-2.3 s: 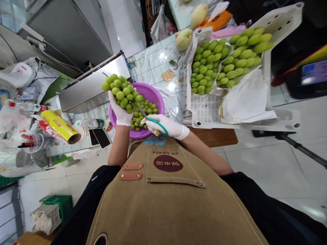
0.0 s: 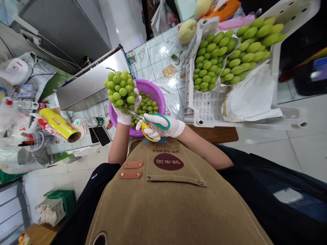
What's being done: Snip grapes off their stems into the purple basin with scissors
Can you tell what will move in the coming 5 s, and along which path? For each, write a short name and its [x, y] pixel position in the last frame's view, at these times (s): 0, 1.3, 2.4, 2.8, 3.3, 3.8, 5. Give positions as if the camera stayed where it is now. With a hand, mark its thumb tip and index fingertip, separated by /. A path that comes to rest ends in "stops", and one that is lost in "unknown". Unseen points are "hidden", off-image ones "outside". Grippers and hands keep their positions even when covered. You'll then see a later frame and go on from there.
green and yellow handled scissors: [146, 121] [145, 117] [150, 117] [146, 115] [145, 115] [146, 118] [151, 114]
left hand: [116, 89]/[126, 83] [106, 89]/[119, 79] [115, 89]/[130, 80] [116, 89]/[129, 77] [113, 91]/[133, 80] [115, 93]/[128, 81] [110, 91]/[127, 77]
right hand: [139, 113]/[138, 128] [140, 123]/[141, 115] [142, 123]/[148, 125] [139, 123]/[144, 123] [135, 121]/[150, 123] [143, 110]/[142, 126] [141, 101]/[141, 120]

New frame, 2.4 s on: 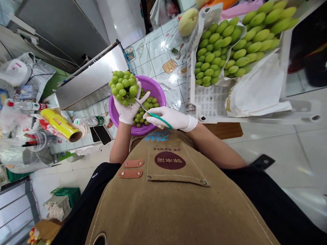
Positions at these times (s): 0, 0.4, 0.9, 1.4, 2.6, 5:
right hand: [141, 121]/[148, 123] [139, 122]/[144, 122] [134, 120]/[150, 121] [142, 108]/[142, 124] [140, 98]/[140, 118] [136, 99]/[143, 117]

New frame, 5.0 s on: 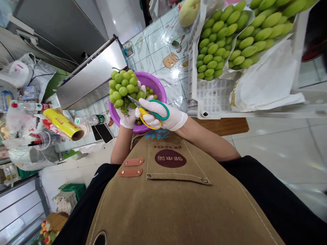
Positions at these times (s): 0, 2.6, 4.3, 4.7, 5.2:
green and yellow handled scissors: [145, 110] [145, 122] [143, 120] [142, 121] [143, 116]
right hand: [134, 96]/[142, 114] [132, 119]/[144, 132] [135, 106]/[133, 126] [132, 104]/[129, 126] [133, 103]/[136, 119]

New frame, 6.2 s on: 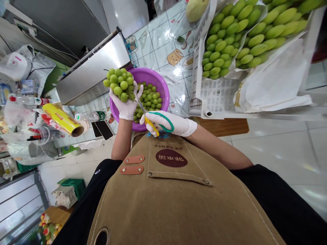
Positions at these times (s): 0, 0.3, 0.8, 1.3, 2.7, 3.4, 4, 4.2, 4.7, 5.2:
bunch of green grapes: [120, 84] [122, 82] [119, 85] [118, 84] [117, 86] [115, 90] [110, 88] [111, 87] [118, 87] [118, 87]
green and yellow handled scissors: [148, 116] [144, 121] [142, 120] [141, 112] [151, 85] [211, 156] [171, 105] [163, 107] [152, 111] [146, 110]
left hand: [110, 84]/[127, 77] [112, 80]/[129, 73] [110, 81]/[122, 73] [104, 86]/[117, 73] [105, 90]/[108, 79] [106, 91]/[112, 82] [99, 91]/[108, 79] [98, 90]/[110, 77] [106, 87]/[118, 72] [106, 87]/[121, 71]
right hand: [142, 113]/[144, 126] [135, 123]/[145, 130] [142, 115]/[139, 131] [140, 102]/[140, 125] [133, 95]/[142, 85] [185, 158]/[152, 153] [150, 120]/[153, 109] [146, 121]/[151, 109] [153, 117]/[151, 104] [151, 112]/[149, 97]

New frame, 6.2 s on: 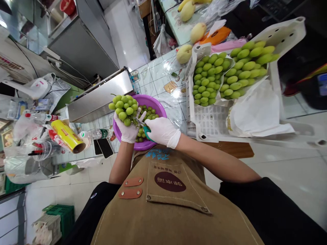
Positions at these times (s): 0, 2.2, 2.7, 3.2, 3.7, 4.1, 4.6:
bunch of green grapes: [124, 109] [115, 123] [124, 128] [134, 133] [131, 127] [129, 124] [122, 126]
green and yellow handled scissors: [144, 127] hidden hidden [145, 122] [145, 124] [145, 127] [134, 144]
left hand: [115, 109]/[127, 98] [114, 123]/[114, 122] unknown

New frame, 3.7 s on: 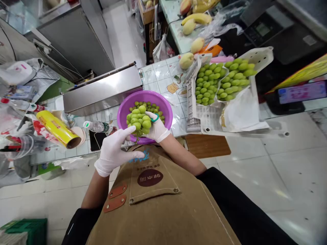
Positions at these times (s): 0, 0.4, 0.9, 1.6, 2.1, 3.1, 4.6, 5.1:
green and yellow handled scissors: [153, 118] [152, 121] [148, 135] [145, 131] [146, 133] [152, 134] [148, 135] [156, 135]
left hand: [144, 153]/[135, 128] [130, 114]/[131, 116] [127, 109]/[124, 114] [126, 110]/[125, 116] unknown
right hand: [142, 112]/[134, 113] [147, 110]/[139, 115] [142, 142]/[143, 142] [139, 136]/[142, 137] [143, 139]/[142, 141] [159, 136]/[141, 143] [146, 124]/[143, 140] [156, 134]/[149, 144]

